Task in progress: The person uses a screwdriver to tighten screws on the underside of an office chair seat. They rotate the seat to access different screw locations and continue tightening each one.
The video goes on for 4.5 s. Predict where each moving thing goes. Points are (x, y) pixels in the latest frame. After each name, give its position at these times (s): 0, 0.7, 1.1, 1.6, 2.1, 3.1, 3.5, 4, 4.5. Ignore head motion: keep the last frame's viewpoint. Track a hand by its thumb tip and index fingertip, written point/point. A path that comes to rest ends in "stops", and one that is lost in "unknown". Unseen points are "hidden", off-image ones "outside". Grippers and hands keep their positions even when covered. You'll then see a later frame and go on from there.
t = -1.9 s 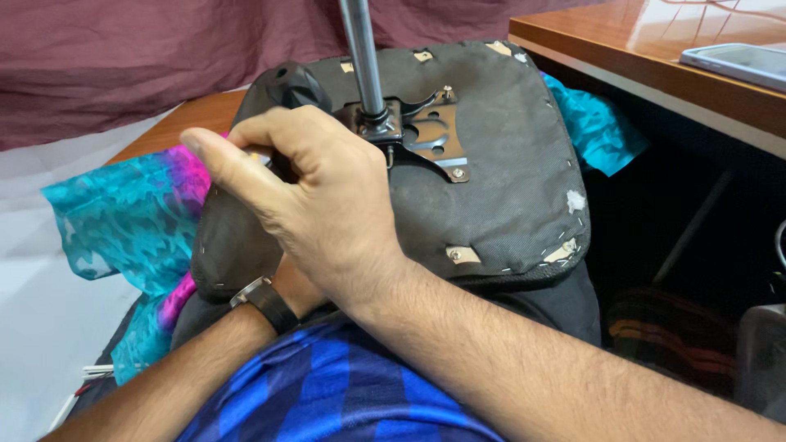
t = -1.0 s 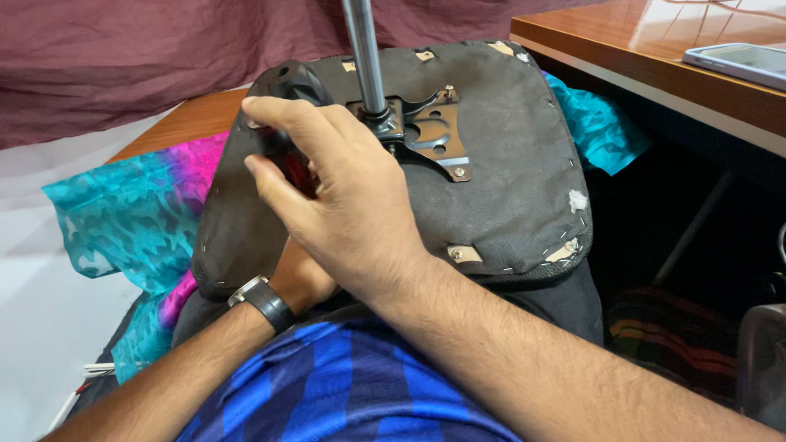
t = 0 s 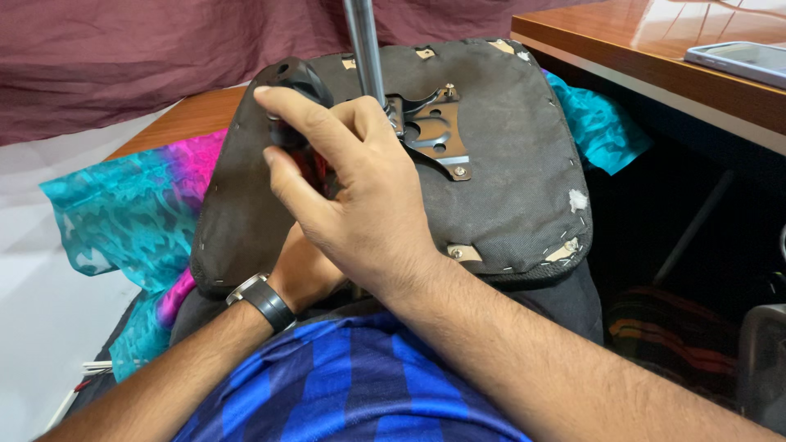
left hand: (373, 242)/(372, 221) (370, 240)/(364, 223) (357, 241)/(375, 226) (290, 192)/(289, 188) (298, 196)/(280, 187) (289, 202)/(291, 205) (289, 202)/(299, 221) (285, 189)/(317, 166) (354, 165)/(371, 153)
right hand: (272, 164)/(267, 99) (280, 169)/(262, 90) (289, 167)/(286, 94) (293, 167)/(284, 95) (274, 169)/(268, 94) (274, 172)/(271, 92) (274, 171)/(273, 91) (258, 162)/(271, 94) (267, 170)/(312, 95)

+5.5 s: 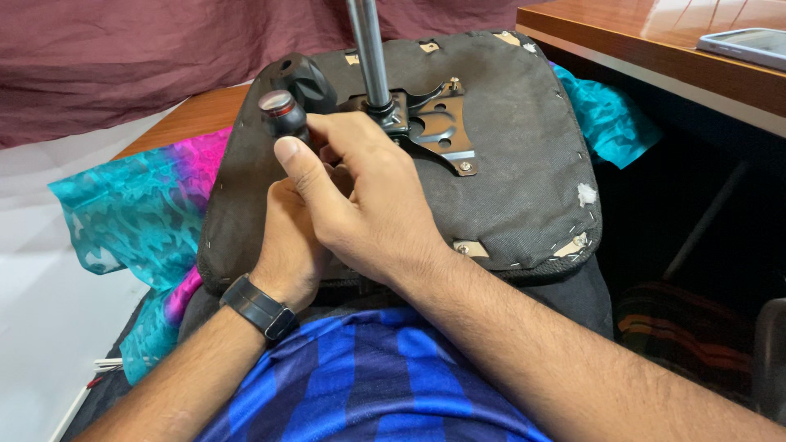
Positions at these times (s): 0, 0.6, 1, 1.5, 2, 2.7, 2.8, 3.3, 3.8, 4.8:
red and black screwdriver: (309, 150) (294, 151) (311, 141) (320, 143) (318, 143) (318, 133) (317, 136) (307, 130) (316, 139) (296, 130)
left hand: (350, 182)/(360, 181) (348, 182)/(359, 187) (356, 182)/(365, 185) (360, 185)/(370, 180) (363, 192)/(368, 192) (362, 190)/(372, 179) (365, 191)/(372, 172) (361, 196)/(367, 196) (363, 191)/(365, 170) (359, 203)/(364, 206)
right hand: (287, 159)/(302, 135) (291, 154)/(299, 125) (280, 145)/(308, 122) (284, 144)/(319, 111) (285, 148)/(326, 115) (302, 142)/(312, 110) (291, 148)/(310, 101) (308, 141)/(316, 117) (290, 151)/(313, 114) (295, 144)/(297, 128)

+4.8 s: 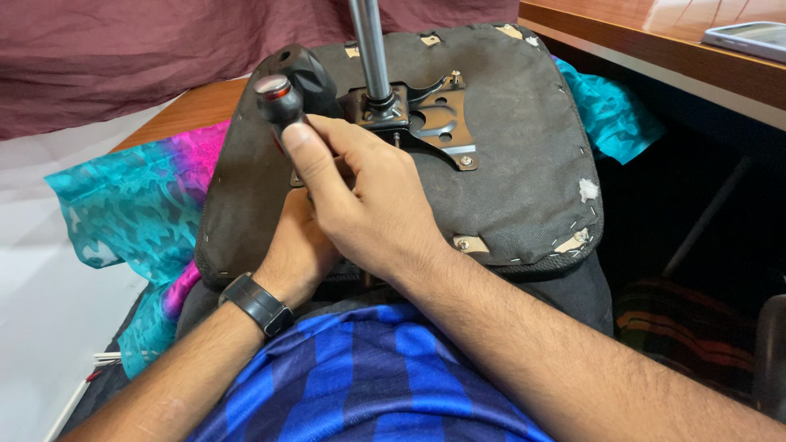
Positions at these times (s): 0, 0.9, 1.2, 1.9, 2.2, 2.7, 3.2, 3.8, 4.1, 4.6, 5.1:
red and black screwdriver: (295, 129) (295, 140) (299, 139) (305, 129) (313, 138) (319, 140) (324, 119) (307, 146) (278, 145) (319, 173) (316, 177)
left hand: (357, 202)/(362, 205) (368, 197)/(365, 175) (368, 199)/(371, 187) (363, 211)/(369, 210) (371, 213)/(376, 203) (368, 208)/(372, 210) (365, 207)/(373, 194) (351, 187)/(347, 163) (329, 172)/(340, 190) (347, 236)/(363, 225) (332, 233)/(359, 227)
right hand: (293, 143)/(295, 127) (276, 163)/(322, 136) (281, 159)/(316, 130) (297, 143)/(309, 112) (290, 150)/(322, 105) (293, 146)/(321, 96) (322, 126)/(333, 69) (267, 150)/(271, 85) (217, 143)/(229, 89) (288, 191)/(295, 129) (288, 201)/(271, 135)

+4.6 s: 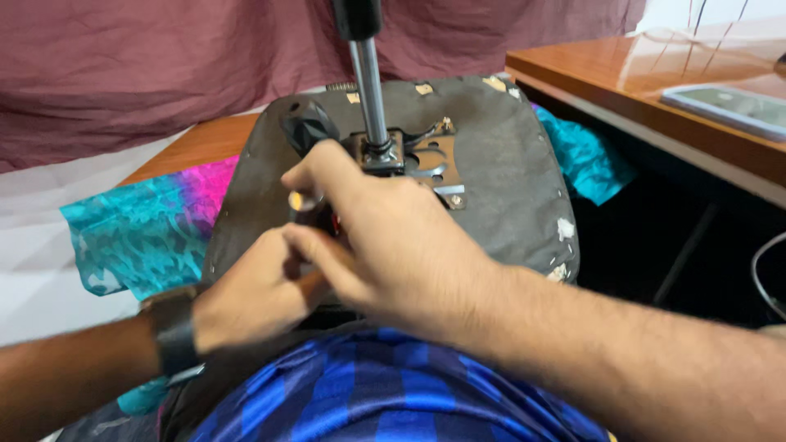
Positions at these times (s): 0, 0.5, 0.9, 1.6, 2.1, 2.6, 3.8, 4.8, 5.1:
red and black screwdriver: (324, 219) (321, 223) (325, 244) (342, 223) (338, 219) (327, 226) (339, 226) (357, 243) (373, 239)
left hand: (346, 275)/(361, 265) (332, 272)/(357, 267) (337, 290)/(367, 282) (339, 250)/(363, 224) (338, 247)/(360, 221) (337, 250)/(358, 225) (344, 252)/(349, 241) (341, 272)/(353, 257) (353, 302)/(361, 278)
right hand: (298, 238)/(307, 184) (298, 247)/(286, 190) (298, 257)/(326, 218) (314, 239)/(322, 174) (328, 239)/(315, 179) (321, 244)/(320, 181) (307, 230)/(339, 186) (329, 256)/(337, 220) (337, 263)/(365, 266)

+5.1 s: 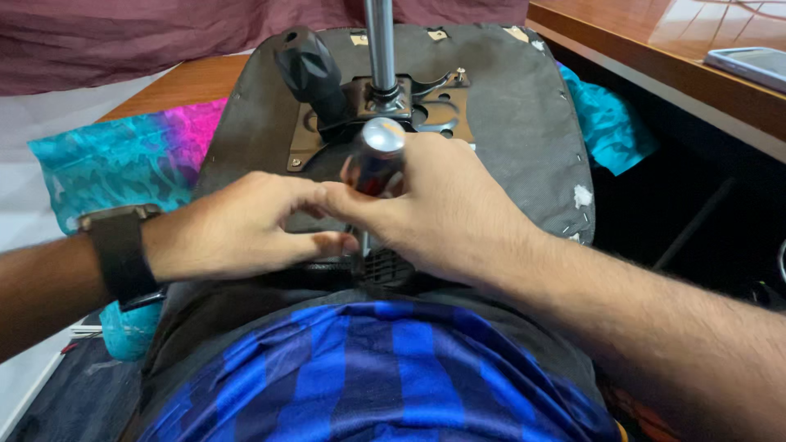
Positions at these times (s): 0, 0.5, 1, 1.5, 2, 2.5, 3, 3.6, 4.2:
red and black screwdriver: (371, 178) (438, 128) (406, 220) (393, 204) (382, 101) (454, 82) (611, 262) (610, 365) (575, 288)
black office chair seat: (395, 150) (395, 150) (395, 154) (401, 147) (388, 128) (403, 110) (402, 128) stops
left hand: (346, 249)/(356, 225) (349, 260)/(354, 237) (346, 253)/(342, 239) (347, 243)/(333, 229) (342, 182)/(340, 172) (356, 145)/(349, 140) (278, 302)/(282, 251) (204, 356)/(216, 303) (185, 291)/(197, 271)
right hand: (328, 201)/(360, 209) (412, 100)/(413, 145) (362, 166)/(387, 202) (343, 151)/(363, 193) (349, 53)/(371, 75) (434, 8)/(447, 34) (626, 177)/(547, 210) (521, 313)/(543, 283) (484, 263)/(515, 265)

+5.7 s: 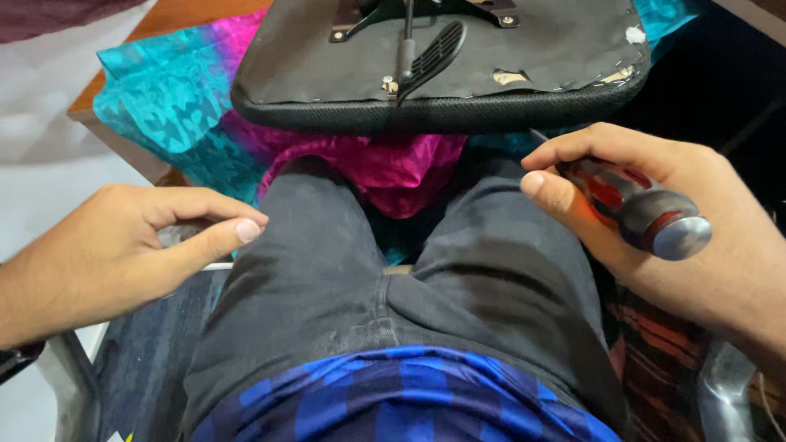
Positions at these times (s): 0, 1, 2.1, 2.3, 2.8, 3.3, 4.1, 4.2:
red and black screwdriver: (614, 194) (459, 83) (455, 72) (455, 78) outside outside outside outside
black office chair seat: (436, 43) (422, 17) outside outside outside stops
left hand: (235, 237)/(248, 231) (290, 41)/(307, 56) (269, 140)/(293, 169) (283, 147)/(301, 194) (234, 3)/(280, 68) (335, 108)/(320, 89) (361, 158)/(367, 143) (360, 157)/(366, 141)
right hand: (531, 196)/(534, 175) outside/(410, 17) (412, 111)/(397, 105) (410, 120)/(400, 114) outside outside outside outside

